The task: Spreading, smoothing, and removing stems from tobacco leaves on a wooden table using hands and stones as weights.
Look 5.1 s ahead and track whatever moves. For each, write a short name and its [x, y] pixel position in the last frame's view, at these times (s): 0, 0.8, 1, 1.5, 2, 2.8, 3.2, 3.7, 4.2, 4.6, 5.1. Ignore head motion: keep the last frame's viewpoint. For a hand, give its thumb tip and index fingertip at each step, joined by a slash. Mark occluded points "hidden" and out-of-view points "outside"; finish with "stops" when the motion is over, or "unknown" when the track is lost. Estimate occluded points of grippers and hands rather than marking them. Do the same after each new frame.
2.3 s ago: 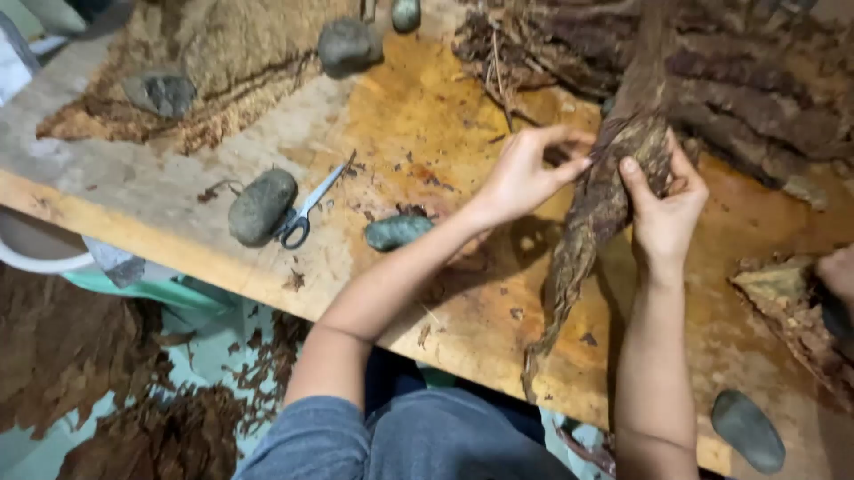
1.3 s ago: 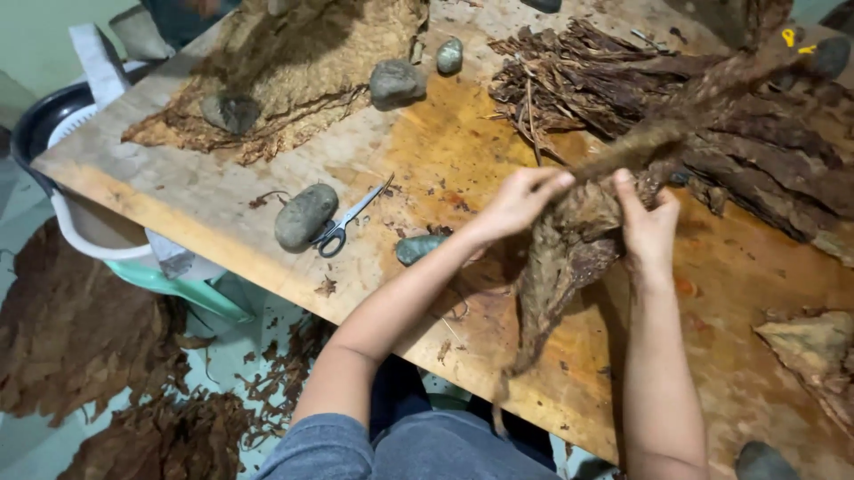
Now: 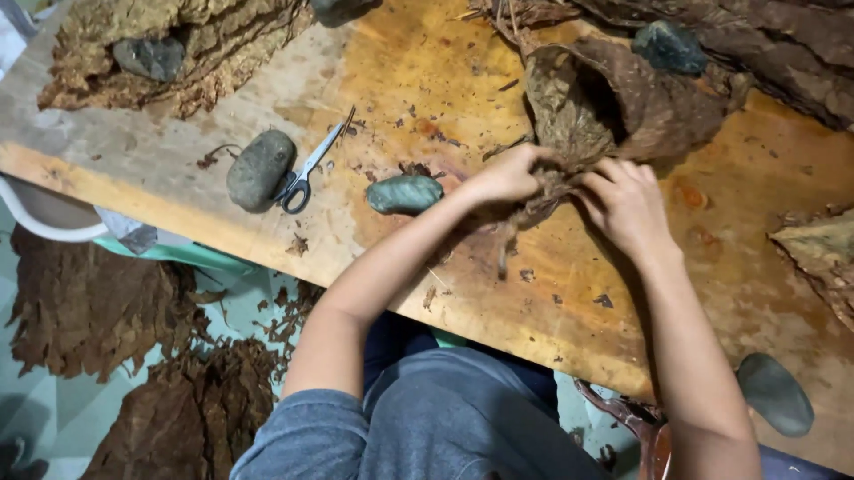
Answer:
speckled brown tobacco leaf: [614, 113] [615, 228] [601, 205] [576, 201] [565, 198] [554, 197] [548, 201] [536, 198] [515, 206] [531, 195] [544, 204]
grey oval stone: [260, 168] [260, 168] [260, 168] [263, 157] [455, 121] [418, 109] [407, 125] stops
left hand: [546, 189]/[568, 174] [533, 192]/[566, 174] [513, 160]/[527, 134] [291, 181]/[245, 137] [482, 141]/[465, 105] [447, 134]/[412, 72] [517, 284]/[533, 238] [512, 282]/[520, 279] [516, 276]/[528, 268] [516, 278]/[524, 268] [499, 297]/[509, 281]
right hand: [577, 191]/[579, 185] [519, 259]/[515, 245] [511, 243]/[497, 190] [487, 214]/[493, 139] [452, 205]/[480, 137] [431, 179]/[454, 105] [558, 184]/[564, 152] [507, 56]/[547, 59] [411, 72]/[425, 75] [540, 161]/[568, 126] unknown

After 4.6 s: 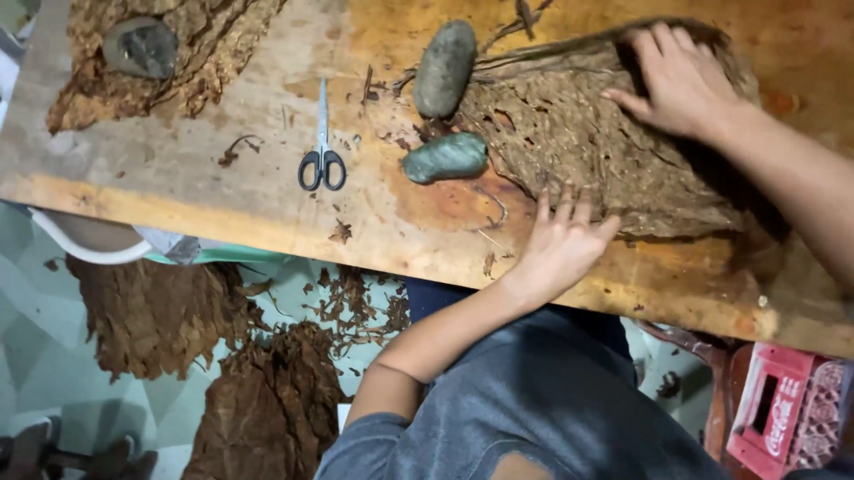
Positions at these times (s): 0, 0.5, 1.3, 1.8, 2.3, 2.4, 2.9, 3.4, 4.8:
speckled brown tobacco leaf: [600, 133] [625, 142] [638, 133] [637, 131] [627, 127] [624, 131] [625, 153] [635, 157] [632, 166]
green oblong stone: [444, 157] [444, 157] [444, 157] [444, 157] [444, 157] [444, 157] [444, 157] [464, 169] [566, 266]
left hand: [595, 231]/[603, 219] [582, 256]/[592, 237] [561, 217]/[579, 204] [571, 232]/[560, 238] [564, 230]/[564, 227] [554, 247]/[552, 245] [519, 211]/[508, 197] [491, 188]/[471, 162] [603, 253]/[577, 222]

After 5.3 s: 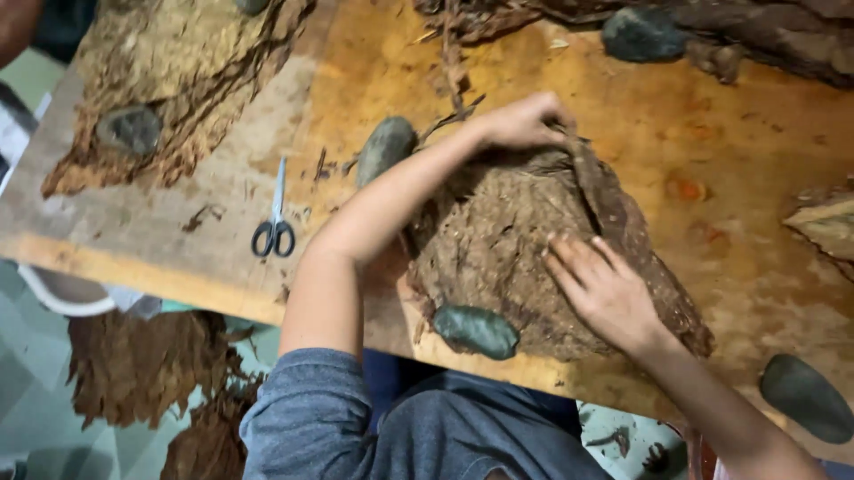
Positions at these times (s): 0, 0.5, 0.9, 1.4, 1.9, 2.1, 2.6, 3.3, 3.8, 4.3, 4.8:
speckled brown tobacco leaf: [540, 247] [557, 248] [550, 237] [542, 225] [555, 220] [560, 215] [552, 209] [565, 225] [548, 212] [562, 203] [562, 203]
dark green angular stone: [643, 36] [643, 36] [643, 36] [643, 36] [624, 37] [623, 51] [557, 44] [539, 72] stops
flat blue-grey stone: [806, 397] [806, 397] [806, 397] [806, 397] [806, 397] [806, 397] [806, 397] [806, 397] [806, 397] [772, 369] [744, 152]
left hand: [572, 144]/[571, 146] [575, 135]/[568, 130] [564, 111]/[561, 109] [566, 67]/[564, 67] [539, 74]/[518, 69] [538, 71]/[526, 70] [534, 60]/[527, 66] [523, 46]/[520, 52] [633, 212]/[657, 152] [609, 222]/[654, 139] [614, 225]/[659, 139]
right hand: [569, 276]/[551, 248] [584, 242]/[581, 199] [611, 199]/[625, 157] [608, 189]/[616, 135] [613, 62]/[641, 8] [603, 82]/[639, 30] [536, 75]/[579, 28] [678, 182]/[709, 164] [674, 182]/[731, 124] [726, 370]/[789, 337] [695, 155]/[743, 148]

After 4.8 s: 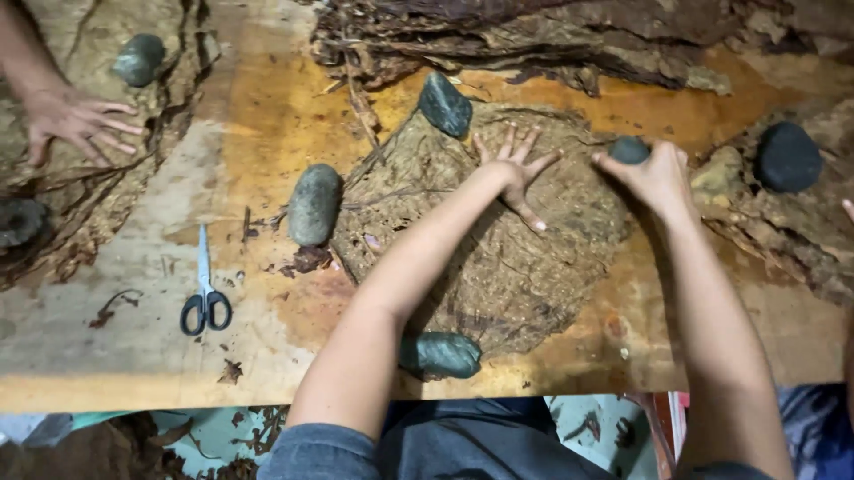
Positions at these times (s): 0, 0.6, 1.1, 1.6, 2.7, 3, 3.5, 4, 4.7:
tan tobacco leaf with dark stem: hidden hidden hidden hidden hidden [523, 35] [523, 5] [478, 199] [362, 140]
left hand: [543, 233]/[561, 151] [519, 248]/[528, 173] [432, 386]/[453, 307] [444, 383]/[446, 327] [469, 52]/[459, 33] [414, 62]/[411, 51] outside/[393, 4] [356, 337]/[356, 313] [312, 133]/[318, 111]
right hand: [593, 161]/[628, 149] [552, 220]/[570, 165] [504, 391]/[483, 338] [514, 405]/[484, 364] [503, 396]/[493, 343] [505, 398]/[496, 339] [539, 357]/[529, 323] [518, 133]/[503, 144] [420, 148]/[421, 151]

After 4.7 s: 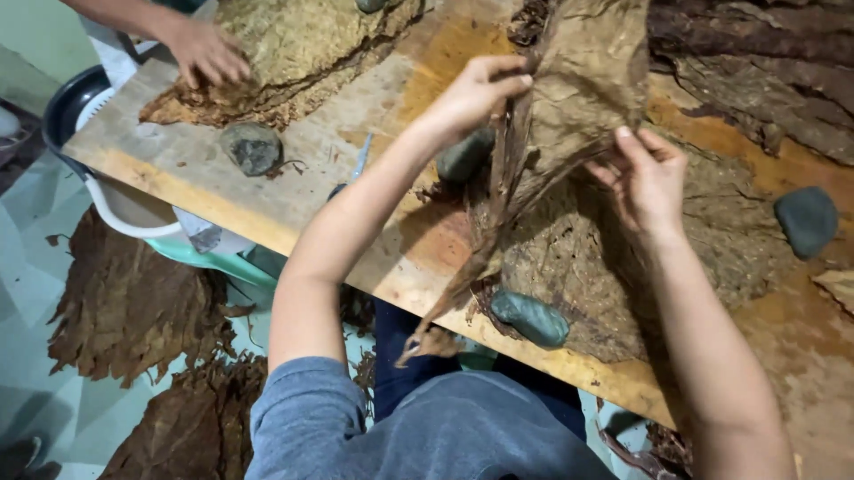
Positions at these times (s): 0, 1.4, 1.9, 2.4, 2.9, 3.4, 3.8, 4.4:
tan tobacco leaf with dark stem: [567, 107] [608, 150] [693, 148] [650, 165] [630, 165] [624, 180] [619, 189] [623, 189]
left hand: [530, 86]/[537, 71] [524, 84]/[508, 51] [537, 157]/[583, 124] [552, 197]/[582, 138] [531, 186]/[559, 186] [536, 180]/[542, 155] [532, 149]/[540, 123] [513, 140]/[526, 116]
right hand: [618, 131]/[617, 134] [710, 138]/[681, 127] outside [750, 246]/[766, 238] [576, 222]/[580, 179] [619, 240]/[599, 239] [577, 294]/[569, 283] [508, 241]/[502, 188]

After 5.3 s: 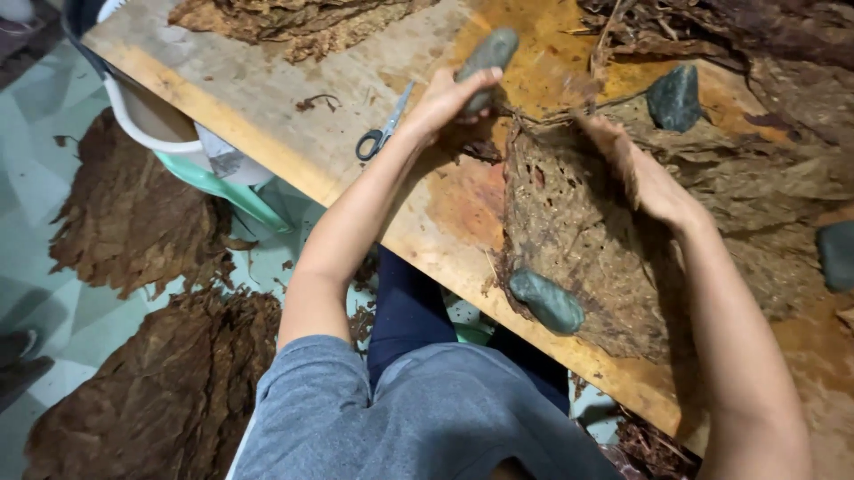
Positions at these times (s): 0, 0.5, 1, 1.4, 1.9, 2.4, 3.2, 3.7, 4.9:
tan tobacco leaf with dark stem: [707, 180] [690, 183] [698, 186] [695, 183] [713, 184] [689, 183] [656, 204] [647, 199] [655, 212]
grey oval stone: [486, 64] [522, 69] [524, 103] [527, 111] stops
green oblong stone: [546, 301] [546, 301] [546, 301] [546, 301] [546, 301] [546, 301] [546, 301] [537, 305] [577, 289]
left hand: [501, 78]/[492, 82] [539, 107]/[510, 67] [539, 138]/[500, 79] [621, 236]/[623, 213] [630, 244]/[633, 242] [598, 243]/[605, 240] [562, 256]/[560, 256] [589, 268]/[594, 267] [546, 316]/[530, 300]
right hand: [624, 147]/[586, 129] [521, 157]/[571, 111] [533, 157]/[577, 109] [707, 168]/[697, 160] [641, 180]/[672, 169] [644, 187]/[669, 164] [602, 290]/[612, 281] [531, 317]/[554, 286] [556, 299]/[604, 288]

